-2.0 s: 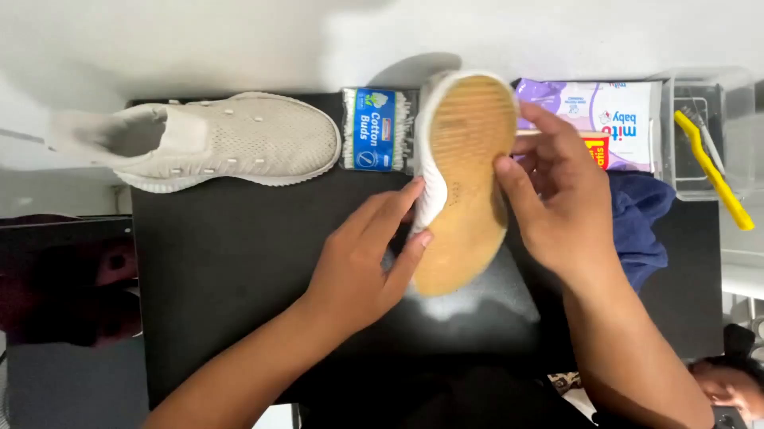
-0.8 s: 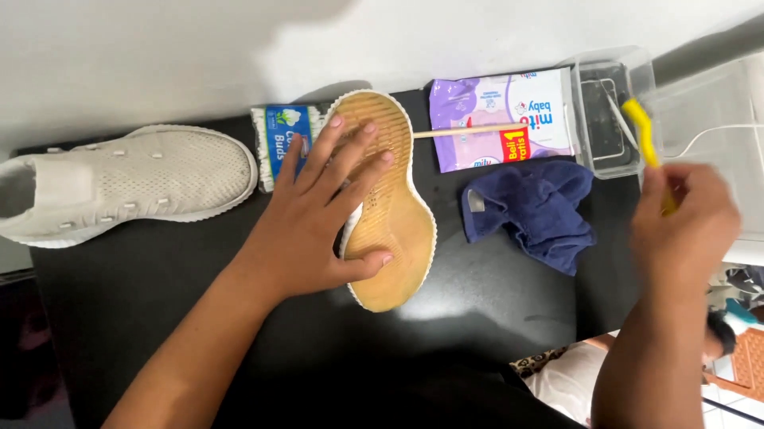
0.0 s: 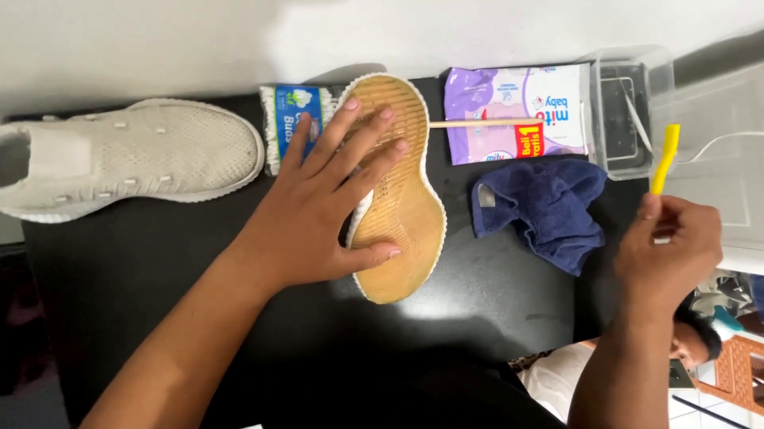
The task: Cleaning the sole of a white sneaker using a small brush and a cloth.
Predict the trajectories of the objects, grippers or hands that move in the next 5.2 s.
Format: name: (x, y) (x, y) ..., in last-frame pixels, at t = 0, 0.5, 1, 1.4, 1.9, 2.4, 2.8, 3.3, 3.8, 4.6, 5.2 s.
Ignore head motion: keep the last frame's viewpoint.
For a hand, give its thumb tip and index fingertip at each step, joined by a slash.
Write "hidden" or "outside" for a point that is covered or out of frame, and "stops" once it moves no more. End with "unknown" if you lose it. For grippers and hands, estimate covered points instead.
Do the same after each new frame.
small yellow brush: (658, 185) (669, 187) (454, 187) (452, 181) (456, 177) (445, 176) (435, 195) (440, 185) (440, 183) (436, 185) (422, 187)
left hand: (400, 247)/(404, 146) (395, 254)/(407, 151) (401, 249)/(412, 151) (403, 243)/(414, 151) (406, 242)/(417, 150) (406, 239)/(419, 152) (409, 245)/(414, 135) stops
right hand: (654, 198)/(657, 207) (677, 201)/(672, 184) (469, 175)/(477, 190) (453, 142)/(477, 190) (448, 141)/(476, 191) (447, 135)/(472, 189) (447, 162)/(466, 199) (451, 155)/(480, 199) (452, 155)/(475, 197) (444, 154)/(469, 193) (399, 180)/(443, 192)

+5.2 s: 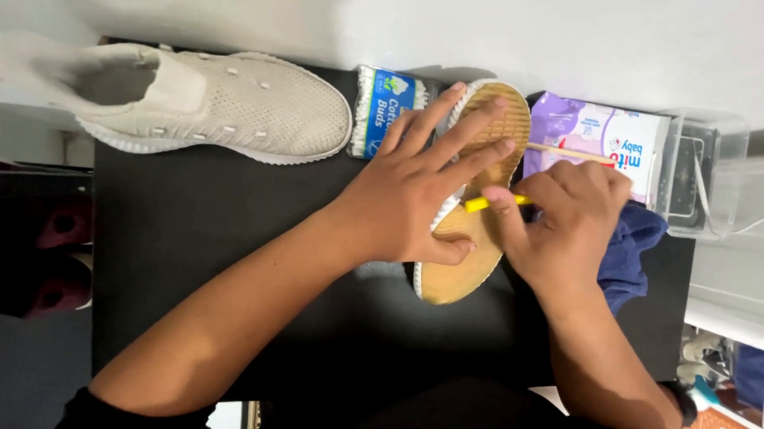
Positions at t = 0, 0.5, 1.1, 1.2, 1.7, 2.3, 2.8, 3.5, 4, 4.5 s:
white sneaker with tan sole: (479, 192) (476, 192) (478, 192) (479, 191) (480, 192) (479, 191) (476, 193) (445, 252) (420, 228) (440, 185)
small yellow brush: (532, 199) (515, 215) (528, 213) (537, 202) (547, 192) (556, 191) (542, 194) (510, 236) (639, 192) (587, 210)
left hand: (466, 246)/(513, 149) (462, 245)/(511, 146) (463, 247)/(512, 147) (465, 249)/(511, 147) (464, 250)/(511, 149) (464, 248)/(511, 148) (473, 249)/(510, 142) (450, 260)/(465, 173) (389, 243)/(347, 215) (413, 198)/(408, 136)
right hand: (486, 187)/(521, 209) (462, 213)/(510, 215) (469, 213)/(516, 213) (486, 198)/(521, 202) (495, 192)/(528, 198) (505, 185)/(547, 200) (493, 213)/(540, 216) (473, 277)/(461, 221) (585, 201)/(613, 217) (570, 197)/(556, 218)

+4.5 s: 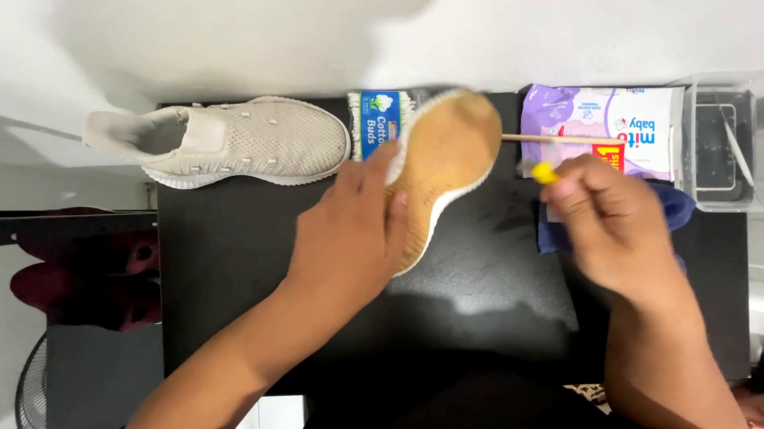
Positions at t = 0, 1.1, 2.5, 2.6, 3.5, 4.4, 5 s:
small yellow brush: (579, 193) (514, 203) (505, 213) (508, 211) (498, 213) (504, 209) (519, 212)
left hand: (402, 199)/(393, 146) (431, 216)/(423, 150) stops
right hand: (558, 181)/(551, 204) (489, 194)/(498, 202) (473, 206)/(500, 220) (477, 203)/(509, 222) (469, 210)/(485, 211) (477, 201)/(496, 210) (492, 208)/(512, 214)

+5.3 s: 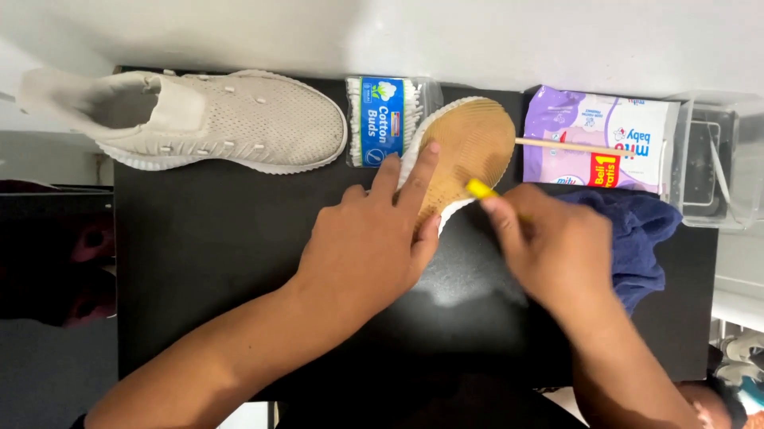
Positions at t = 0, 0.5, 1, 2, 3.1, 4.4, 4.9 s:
small yellow brush: (518, 214) (524, 220) (504, 215) (502, 220) (518, 214) (511, 219) (505, 212)
right hand: (490, 203)/(507, 219) (496, 215)/(515, 227) (478, 205)/(497, 214) (473, 214)/(498, 228) (487, 204)/(512, 220) (481, 210)/(506, 223) (474, 203)/(491, 207)

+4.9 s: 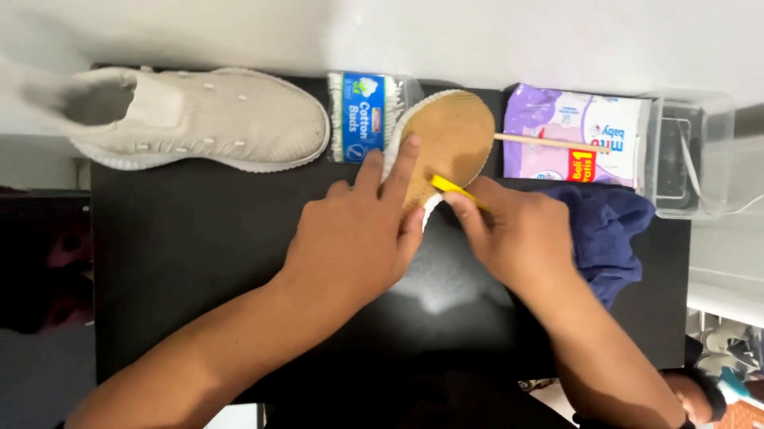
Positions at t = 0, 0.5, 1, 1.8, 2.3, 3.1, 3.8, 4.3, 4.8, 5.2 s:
small yellow brush: (483, 206) (483, 204) (487, 203) (482, 205) (484, 207) (485, 212) (502, 212) (483, 214) stops
right hand: (453, 198)/(471, 202) (451, 196)/(463, 196) (457, 197)/(482, 213) (454, 199)/(469, 206) (453, 205)/(476, 218) (451, 207)/(476, 222) (473, 208)/(502, 223) (453, 210)/(478, 217) (453, 205)/(483, 218) (453, 206)/(488, 219)

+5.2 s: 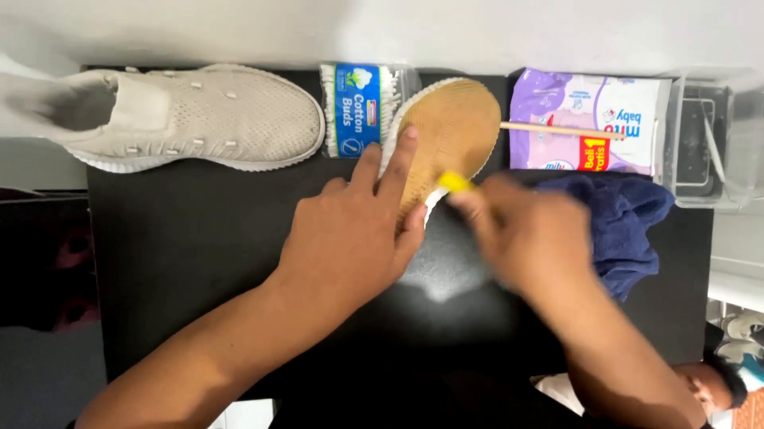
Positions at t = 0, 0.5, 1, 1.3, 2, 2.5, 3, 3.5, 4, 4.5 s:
white sneaker with tan sole: (423, 169) (420, 169) (422, 169) (420, 167) (420, 168) (421, 168) (421, 168) (423, 172) (439, 215) (423, 244)
small yellow brush: (493, 206) (502, 201) (504, 193) (485, 213) (482, 212) (499, 198) (491, 204) (748, 172) (713, 176) (692, 153)
dark blue cloth: (617, 224) (617, 224) (617, 224) (617, 224) (617, 224) (617, 224) (617, 224) (617, 224) (617, 224) (590, 252)
left hand: (420, 208)/(408, 132) (419, 209)/(407, 133) (420, 207)/(409, 133) (419, 207)/(407, 133) (418, 207)/(407, 133) (418, 207)/(406, 131) (417, 208)/(407, 134) (430, 238)/(412, 136) (417, 289)/(429, 179) (408, 252)/(435, 209)
right hand: (456, 200)/(493, 213) (466, 194)/(499, 211) (474, 183)/(503, 198) (455, 201)/(490, 221) (447, 205)/(481, 218) (465, 197)/(502, 213) (460, 201)/(494, 215) (735, 168)/(746, 166) (721, 167)/(732, 156) (599, 255)/(598, 228)

